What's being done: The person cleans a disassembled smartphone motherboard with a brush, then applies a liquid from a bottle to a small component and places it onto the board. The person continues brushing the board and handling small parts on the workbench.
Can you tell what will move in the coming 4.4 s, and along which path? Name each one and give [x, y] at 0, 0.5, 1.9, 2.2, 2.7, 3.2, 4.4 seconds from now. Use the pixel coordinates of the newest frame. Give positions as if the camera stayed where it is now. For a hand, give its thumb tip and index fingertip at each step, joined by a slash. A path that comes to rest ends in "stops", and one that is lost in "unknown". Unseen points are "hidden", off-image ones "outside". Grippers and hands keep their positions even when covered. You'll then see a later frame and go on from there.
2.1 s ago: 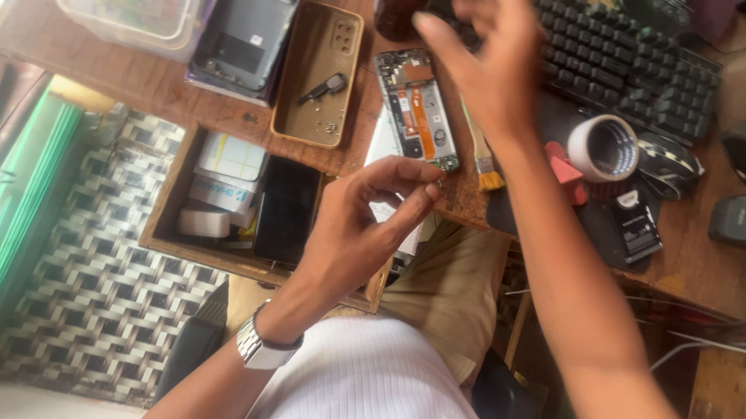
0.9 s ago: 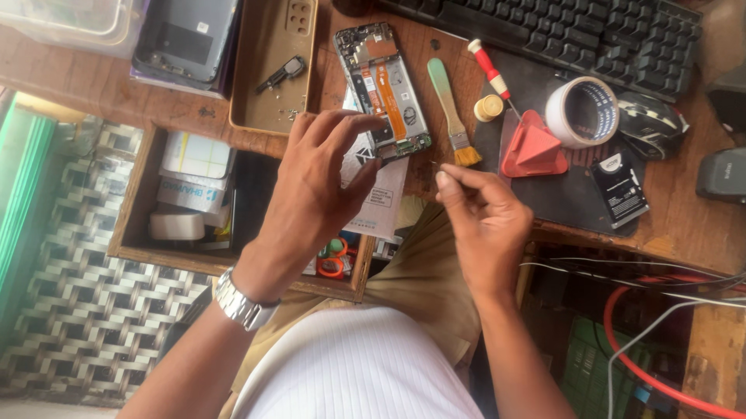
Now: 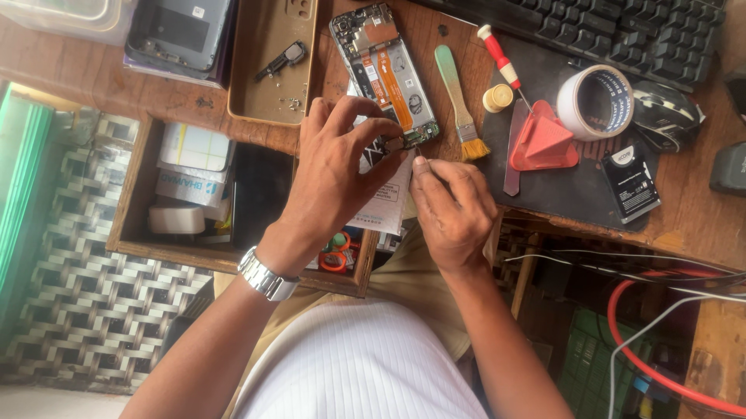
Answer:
thin metal needle: [417, 152] [420, 150] [421, 132] [421, 135] [428, 133] [421, 135] [427, 130]
right hand: [419, 166]/[421, 162] [420, 163]/[423, 159] [430, 132]/[434, 125] [428, 129]/[434, 129] [435, 127]/[441, 128] [426, 126]/[433, 129] [431, 128]/[439, 128]

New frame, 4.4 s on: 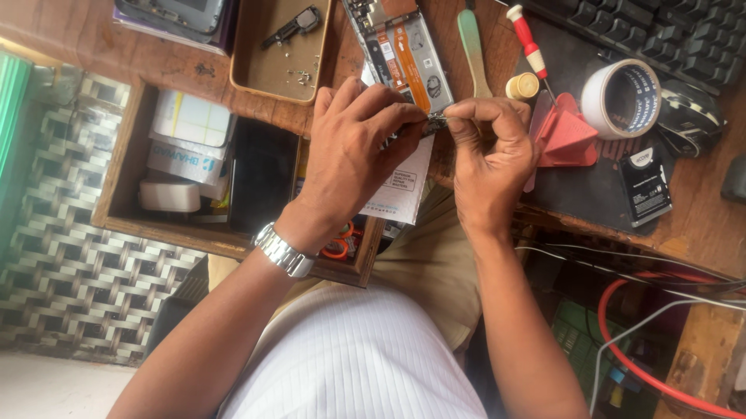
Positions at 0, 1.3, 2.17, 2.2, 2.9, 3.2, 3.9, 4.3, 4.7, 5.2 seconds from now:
thin metal needle: [439, 116] [474, 130] [444, 118] [443, 118] [439, 119] [440, 117] [447, 117] stops
right hand: [444, 114]/[453, 114] [482, 136]/[492, 131] [452, 114]/[460, 116] [451, 114]/[459, 116] [440, 112]/[452, 118] [440, 112]/[451, 115] [452, 113]/[463, 115] [450, 113]/[459, 117] [448, 113]/[456, 118] [457, 112]/[461, 118]

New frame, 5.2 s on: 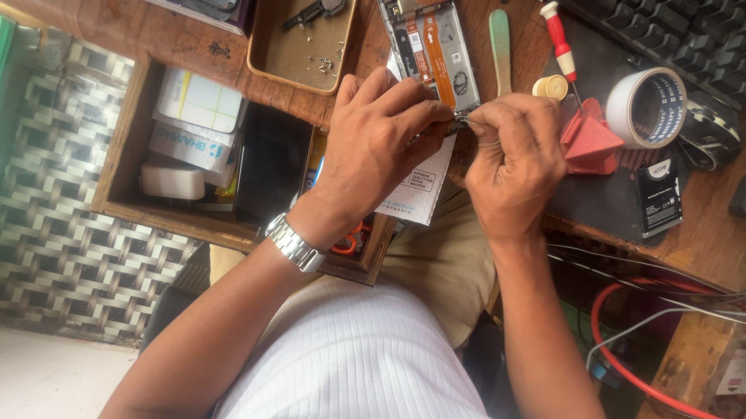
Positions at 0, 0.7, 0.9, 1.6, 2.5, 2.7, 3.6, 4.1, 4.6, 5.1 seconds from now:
right hand: [476, 110]/[480, 116] [471, 109]/[481, 119] [484, 109]/[490, 116] [475, 109]/[485, 114] [470, 108]/[480, 115] [477, 111]/[484, 115] [480, 115]/[478, 116] [493, 123]/[474, 110] [476, 112]/[475, 110] [473, 114]/[465, 114]

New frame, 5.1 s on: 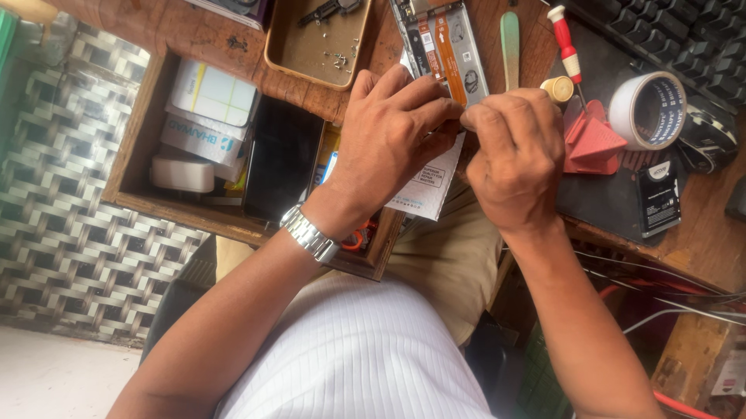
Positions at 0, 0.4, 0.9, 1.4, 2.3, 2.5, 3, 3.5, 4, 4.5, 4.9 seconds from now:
small brush with green-tipped wooden handle: [512, 72] [512, 72] [512, 72] [512, 72] [512, 72] [512, 72] [512, 72] [512, 72] [512, 72] [498, 80] [561, 115]
thin metal needle: hidden [500, 109] [479, 112] [478, 113] [501, 107] [490, 108] hidden hidden hidden hidden hidden
small green phone circuit board: [475, 117] [478, 116] [473, 118] [472, 119] [478, 116] [478, 115] [478, 116] [467, 115] [456, 112] stops
left hand: [452, 137]/[454, 112] [453, 136]/[455, 110] [454, 136]/[456, 112] [455, 134]/[455, 112] [454, 135]/[457, 110] [454, 134]/[456, 113] [453, 135]/[456, 111] [441, 131]/[445, 110] [430, 127]/[435, 110] [432, 126]/[437, 110] [441, 131]/[444, 109]
right hand: [479, 114]/[472, 114] [514, 100]/[516, 104] [486, 106]/[493, 114] [484, 104]/[493, 113] [522, 100]/[518, 103] [497, 104]/[508, 108] [533, 91]/[535, 104] [623, 81]/[626, 68] [564, 82]/[576, 69] [492, 101]/[508, 92] [505, 112]/[523, 101]

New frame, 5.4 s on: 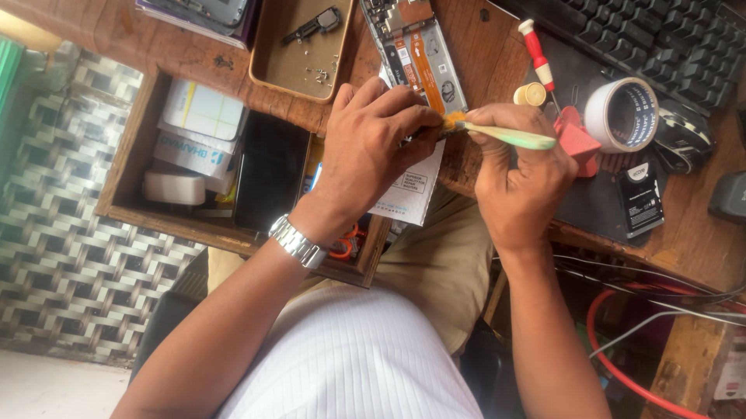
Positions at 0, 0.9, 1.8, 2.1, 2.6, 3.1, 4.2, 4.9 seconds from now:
small brush with green-tipped wooden handle: [499, 133] [486, 144] [510, 141] [524, 110] [558, 113] [526, 115] [518, 108] [545, 115]
right hand: [474, 117]/[482, 116] [477, 135]/[472, 124] [480, 124]/[486, 124] [482, 117]/[490, 112] [517, 112]/[525, 101] [472, 117]/[487, 111] [472, 114]/[483, 108] [483, 116]/[500, 109]

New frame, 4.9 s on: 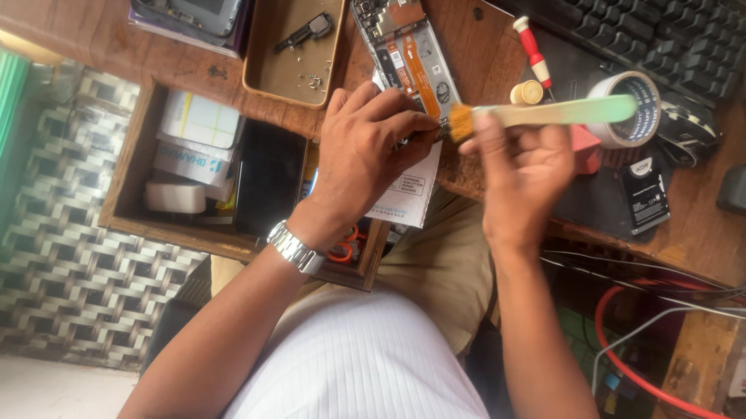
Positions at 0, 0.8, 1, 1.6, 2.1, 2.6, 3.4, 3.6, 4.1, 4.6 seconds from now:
small brush with green-tipped wooden handle: [541, 114] [496, 130] [508, 123] [489, 135] [497, 126] [480, 128] [479, 126] [475, 132] [474, 140] [476, 132]
left hand: [428, 142]/[428, 128] [420, 145]/[422, 130] [420, 148]/[422, 131] [413, 151]/[417, 133] [411, 150]/[417, 133] [409, 150]/[412, 134] stops
right hand: [481, 116]/[498, 108] [453, 134]/[465, 123] [456, 129]/[464, 121] [450, 136]/[456, 128] [454, 129]/[457, 124] [446, 133]/[450, 125] [444, 133]/[448, 124] [440, 139]/[444, 130] [444, 139]/[451, 132] [440, 137]/[441, 131]

